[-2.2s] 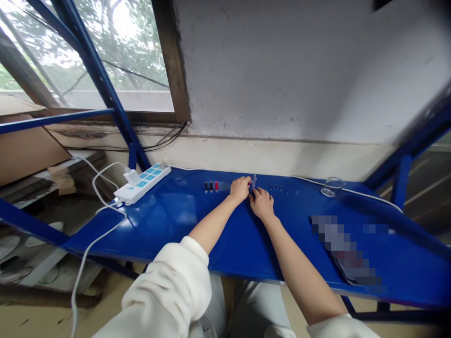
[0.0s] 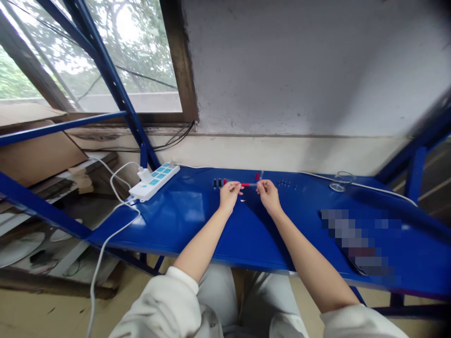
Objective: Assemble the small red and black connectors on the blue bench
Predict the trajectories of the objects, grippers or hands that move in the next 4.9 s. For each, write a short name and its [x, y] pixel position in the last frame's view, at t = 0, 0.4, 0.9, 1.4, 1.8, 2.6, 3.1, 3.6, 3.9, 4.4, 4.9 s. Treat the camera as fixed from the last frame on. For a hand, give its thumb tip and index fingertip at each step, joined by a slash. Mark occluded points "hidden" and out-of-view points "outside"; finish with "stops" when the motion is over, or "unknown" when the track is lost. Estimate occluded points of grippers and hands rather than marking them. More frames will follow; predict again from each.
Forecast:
small red connector: [245, 185] [251, 186] [250, 178] [232, 183] stops
small red connector: [258, 176] [258, 176] [258, 176] [258, 176] [258, 176] [258, 176] [258, 177] [252, 181] [251, 190] [244, 187] [245, 186]
clear plastic cap: [262, 174] [262, 174] [262, 174] [262, 174] [262, 174] [262, 174] [262, 175] [259, 178] [257, 181] [253, 186] [251, 188]
left hand: [241, 184]/[240, 184] [247, 186]/[245, 185] [248, 175]/[249, 174] [233, 180]/[232, 180] [231, 181]/[231, 180] [242, 184]/[244, 184] [246, 192]/[248, 193] [246, 191]/[245, 175] [247, 195]/[253, 186] [239, 187]/[240, 186] [241, 188]/[241, 186]
right hand: [259, 183]/[258, 185] [257, 184]/[255, 182] [258, 185]/[256, 179] [256, 187]/[254, 181] [255, 187]/[254, 181] [265, 186]/[263, 183] [255, 180]/[260, 180] [251, 184]/[253, 186] [252, 191]/[252, 192] [250, 192]/[254, 196] [250, 193]/[252, 197]

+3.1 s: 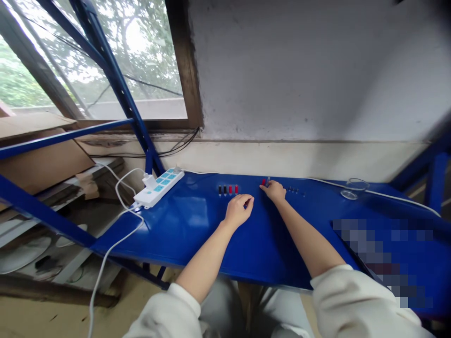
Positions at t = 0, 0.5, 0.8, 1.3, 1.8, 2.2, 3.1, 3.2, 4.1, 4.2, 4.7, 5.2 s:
small red connector: [264, 183] [259, 188] [258, 198] [251, 195] [252, 195] [253, 193] [251, 189] [248, 189] [243, 189] stops
clear plastic cap: [268, 181] [266, 185] [264, 188] [261, 194] [258, 196] hidden hidden hidden hidden hidden hidden hidden
left hand: [253, 200]/[255, 201] [253, 199]/[252, 182] [254, 203]/[260, 193] [245, 195]/[247, 193] [248, 195]/[247, 193] [250, 196]/[251, 190] [237, 191]/[239, 186] [233, 189]/[235, 187] [246, 197]/[243, 207] stops
right hand: [261, 186]/[266, 186] [257, 191]/[259, 193] [258, 198]/[258, 200] [256, 200]/[261, 203] [257, 201]/[259, 205] [258, 201]/[259, 203] [249, 194]/[251, 195] [246, 193]/[248, 195] [254, 196]/[252, 195] [257, 196]/[255, 196] [260, 199]/[257, 199] [261, 201]/[258, 201]

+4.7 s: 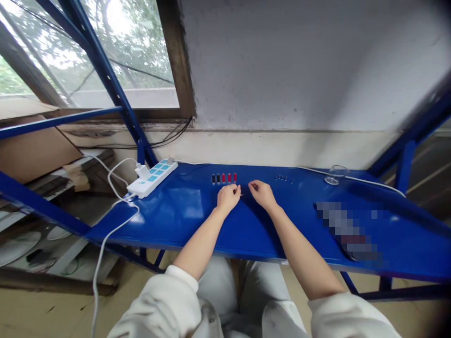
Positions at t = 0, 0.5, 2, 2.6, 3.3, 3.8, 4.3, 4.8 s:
small red connector: [235, 177] [235, 177] [239, 182] [248, 181] [239, 177] [243, 184] [243, 186] [253, 179]
left hand: [240, 186]/[237, 196] [240, 186]/[237, 196] [235, 181]/[239, 178] [244, 181]/[245, 181] [235, 175]/[237, 182] [242, 179]/[242, 182] [243, 183]/[244, 182] [245, 189]/[244, 193]
right hand: [251, 185]/[248, 186] [252, 187]/[249, 188] [249, 186]/[246, 188] [256, 177]/[254, 189] [260, 175]/[257, 186] [243, 186]/[243, 186] [241, 190]/[241, 190] [252, 181]/[253, 184]

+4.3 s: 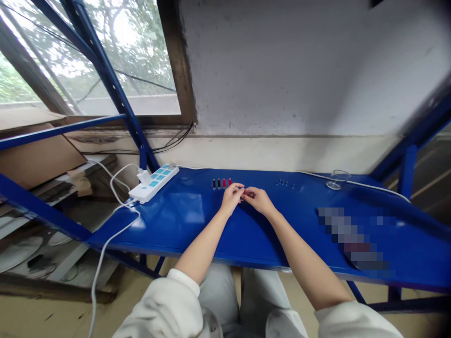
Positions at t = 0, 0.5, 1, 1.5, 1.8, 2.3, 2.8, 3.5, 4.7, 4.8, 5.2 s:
small red connector: [230, 181] [230, 181] [230, 181] [230, 181] [230, 181] [236, 184] [242, 186] [248, 188] [244, 192] [244, 192] [248, 191]
small red connector: [244, 192] [254, 184] [254, 178] stops
left hand: [244, 189]/[244, 187] [246, 194]/[245, 198] [247, 196]/[245, 199] [246, 197]/[246, 199] [240, 193]/[237, 181] [235, 191]/[229, 175] [237, 187]/[239, 184] [243, 186]/[243, 190] stops
right hand: [242, 195]/[242, 196] [253, 186]/[254, 189] [253, 182]/[255, 183] [256, 183]/[255, 183] [255, 184]/[255, 183] [256, 190]/[257, 188] [253, 187]/[252, 190] [253, 184]/[253, 194] [244, 194]/[244, 194] [243, 196]/[244, 197] [246, 194]/[248, 196]

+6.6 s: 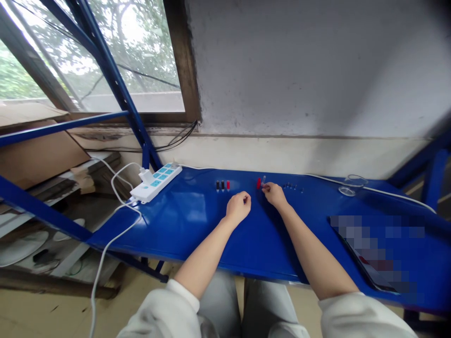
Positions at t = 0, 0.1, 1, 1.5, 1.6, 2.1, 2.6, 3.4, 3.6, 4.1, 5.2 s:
small red connector: [228, 185] [228, 185] [243, 188] [252, 190] [252, 191] [245, 189] [244, 186] [242, 188] [242, 190] [247, 192] [260, 188]
clear plastic cap: hidden hidden hidden hidden hidden [253, 192] [250, 191] [267, 190] [266, 190] [266, 190] hidden
left hand: [249, 199]/[251, 201] [249, 198]/[251, 200] [233, 188]/[235, 185] [249, 190]/[248, 189] [249, 189]/[248, 190] [239, 183]/[240, 191] [247, 188]/[245, 183] [245, 191]/[244, 187] [246, 191]/[245, 188] [251, 194]/[249, 193] [259, 191]/[257, 192]
right hand: [264, 190]/[262, 188] [263, 190]/[263, 189] [264, 192]/[267, 193] [259, 184]/[260, 197] [260, 185]/[260, 197] [252, 191]/[252, 190] [252, 192]/[252, 190] [268, 196]/[268, 195] stops

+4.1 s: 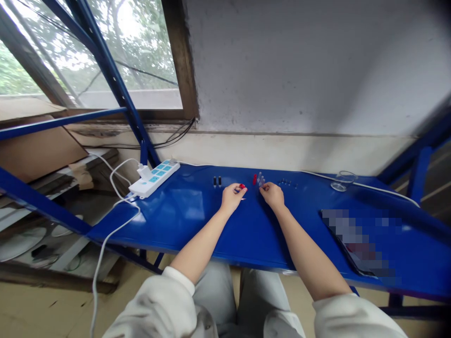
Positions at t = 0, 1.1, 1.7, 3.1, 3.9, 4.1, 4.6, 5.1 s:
small red connector: [242, 187] [255, 183] stops
small black connector: [220, 181] hidden hidden [240, 184] stops
clear plastic cap: hidden hidden hidden [248, 185] [244, 186] [242, 189] [263, 191] [262, 190]
left hand: [246, 189]/[245, 188] [255, 187]/[253, 188] [227, 185]/[221, 171] [234, 180]/[236, 182] [242, 184]/[242, 183] [240, 182]/[238, 184] [242, 185]/[237, 187] [242, 187]/[239, 188]
right hand: [262, 188]/[262, 189] [261, 190]/[262, 189] [256, 190]/[259, 197] [248, 186]/[247, 186] [246, 190]/[243, 185] [245, 192]/[243, 191] [264, 195]/[263, 194] [262, 192]/[264, 193]

